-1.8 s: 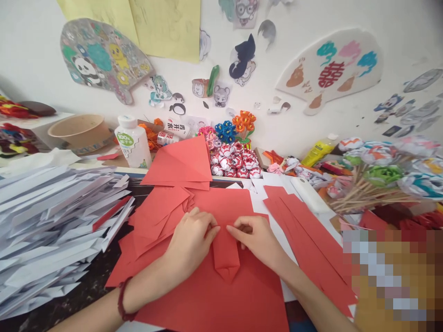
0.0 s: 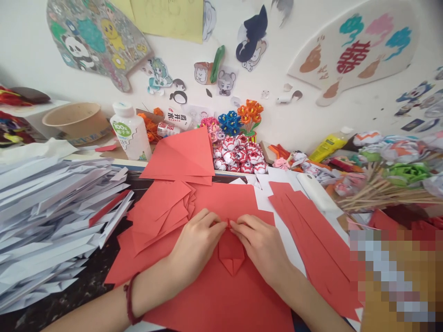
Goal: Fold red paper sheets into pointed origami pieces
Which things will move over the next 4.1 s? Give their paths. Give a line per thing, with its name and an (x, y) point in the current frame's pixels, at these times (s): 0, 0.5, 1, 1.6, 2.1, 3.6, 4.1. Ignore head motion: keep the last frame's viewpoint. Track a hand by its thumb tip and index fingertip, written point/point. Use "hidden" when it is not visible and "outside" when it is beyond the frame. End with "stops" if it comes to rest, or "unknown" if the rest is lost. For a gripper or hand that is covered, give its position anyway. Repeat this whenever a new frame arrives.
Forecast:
left hand: (222, 227)/(226, 231) (223, 228)/(229, 230) (225, 232)/(227, 232) (220, 231)/(232, 220) (217, 231)/(233, 215) (213, 236)/(229, 219) (220, 230)/(230, 219)
right hand: (239, 225)/(233, 233) (243, 225)/(233, 234) (248, 227)/(233, 234) (248, 227)/(235, 235) (250, 231)/(235, 234) (251, 230)/(236, 233) (254, 232)/(239, 237)

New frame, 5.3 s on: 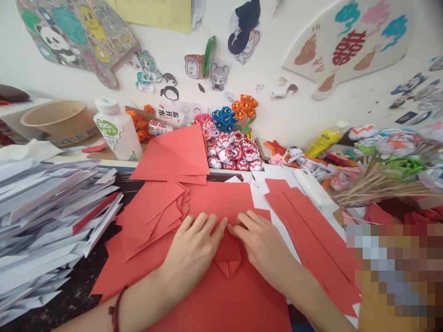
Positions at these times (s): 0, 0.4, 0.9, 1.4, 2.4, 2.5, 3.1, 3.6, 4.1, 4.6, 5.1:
red paper piece with pointed ends: (227, 252) (229, 253) (228, 251) (228, 251) (228, 225) (227, 231) (225, 238) (226, 238) (225, 237) (225, 238) (226, 242)
left hand: (212, 234)/(225, 220) (212, 235)/(225, 221) (213, 235)/(225, 221) (220, 230)/(214, 232) (214, 226)/(204, 237) (213, 230)/(204, 237) (215, 229)/(209, 237) (210, 231)/(218, 228) (212, 229)/(222, 227) (210, 225)/(223, 229) (217, 237)/(220, 234)
right hand: (250, 233)/(236, 239) (252, 236)/(242, 246) (251, 241)/(230, 230) (249, 238)/(242, 248) (241, 221)/(244, 220) (238, 224)/(243, 225) (235, 237)/(240, 236) (236, 236)/(240, 234) (239, 232)/(236, 227) (242, 227)/(233, 231) (242, 233)/(243, 247)

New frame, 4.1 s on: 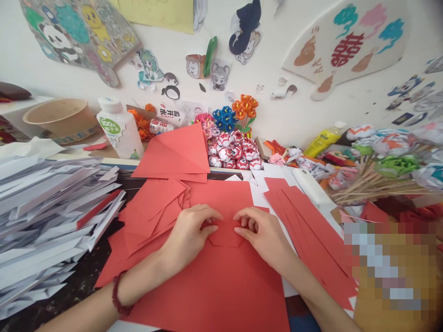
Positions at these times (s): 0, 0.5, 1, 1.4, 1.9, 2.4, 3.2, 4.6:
left hand: (212, 225)/(222, 223) (211, 221)/(223, 226) (218, 233)/(221, 230) (217, 234)/(217, 235) (215, 235)/(214, 239) (216, 235)/(215, 239) (216, 236)/(215, 240) (220, 226)/(215, 231)
right hand: (239, 228)/(236, 223) (242, 224)/(233, 227) (242, 229)/(242, 243) (242, 232)/(243, 246) (242, 235)/(239, 243) (244, 229)/(240, 236) (244, 231)/(242, 239) (240, 230)/(234, 230)

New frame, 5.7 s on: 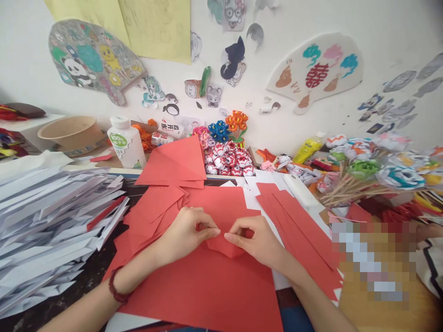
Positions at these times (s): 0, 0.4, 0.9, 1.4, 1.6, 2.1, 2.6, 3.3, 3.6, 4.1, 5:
red paper piece with pointed ends: (224, 244) (221, 217) (226, 229) (222, 234) (222, 234) (223, 234) stops
left hand: (221, 231)/(217, 239) (211, 206)/(211, 213) (217, 225)/(209, 234) (209, 227)/(212, 229) (211, 225)/(217, 229) (216, 228)/(218, 229) (216, 234)/(216, 237) (212, 237)/(213, 240) (207, 238)/(212, 238) (217, 229)/(215, 232) (206, 245)/(207, 249)
right hand: (226, 235)/(231, 242) (234, 217)/(241, 225) (231, 223)/(234, 231) (232, 230)/(233, 231) (234, 229)/(233, 230) (236, 227)/(233, 236) (234, 232)/(227, 236) (236, 235)/(230, 239) (239, 234)/(229, 236) (235, 235)/(230, 230) (236, 237)/(233, 236)

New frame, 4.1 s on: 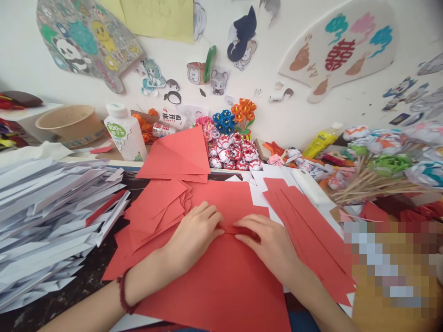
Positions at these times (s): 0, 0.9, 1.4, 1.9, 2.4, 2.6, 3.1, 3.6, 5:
red paper piece with pointed ends: (228, 234) (228, 235) (213, 273) (80, 210) (100, 209) stops
folded red paper rectangle: hidden hidden hidden hidden (157, 195) (160, 201) (222, 249) (223, 246) (221, 250)
left hand: (221, 227)/(219, 230) (210, 243)/(211, 247) (197, 290)/(197, 298) (50, 245)/(64, 214) (156, 204)/(160, 202) (153, 211)/(167, 200) (209, 257)/(216, 251) (202, 267)/(220, 243) (207, 278)/(220, 249)
right hand: (240, 233)/(235, 227) (242, 236)/(239, 235) (217, 285)/(215, 289) (239, 228)/(231, 232) (230, 233)/(220, 236) (234, 228)/(225, 215) (240, 252)/(231, 257) (235, 236)/(230, 239) (239, 276)/(225, 248)

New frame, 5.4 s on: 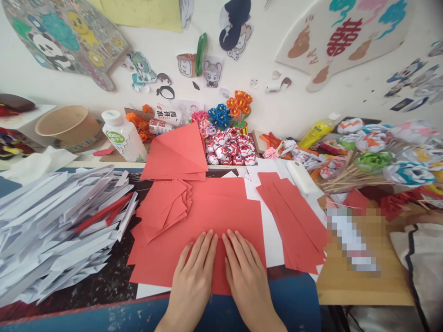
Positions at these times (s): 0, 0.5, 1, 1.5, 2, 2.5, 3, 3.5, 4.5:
folded red paper rectangle: (219, 241) (219, 240) (218, 240) (219, 242) (216, 247) (218, 235) (225, 230) (221, 203) (217, 219)
left hand: (207, 261)/(218, 239) (208, 261)/(218, 238) (208, 262)/(220, 239) (207, 262)/(217, 241) (186, 265)/(203, 241) (178, 265)/(193, 239) (208, 237)/(218, 230) (219, 202)/(222, 209) (211, 200)/(209, 206)
right hand: (231, 259)/(223, 237) (231, 259)/(224, 235) (232, 258)/(224, 235) (233, 258)/(224, 235) (236, 260)/(216, 239) (260, 268)/(241, 240) (254, 250)/(246, 230) (223, 202)/(216, 192) (225, 203)/(224, 209)

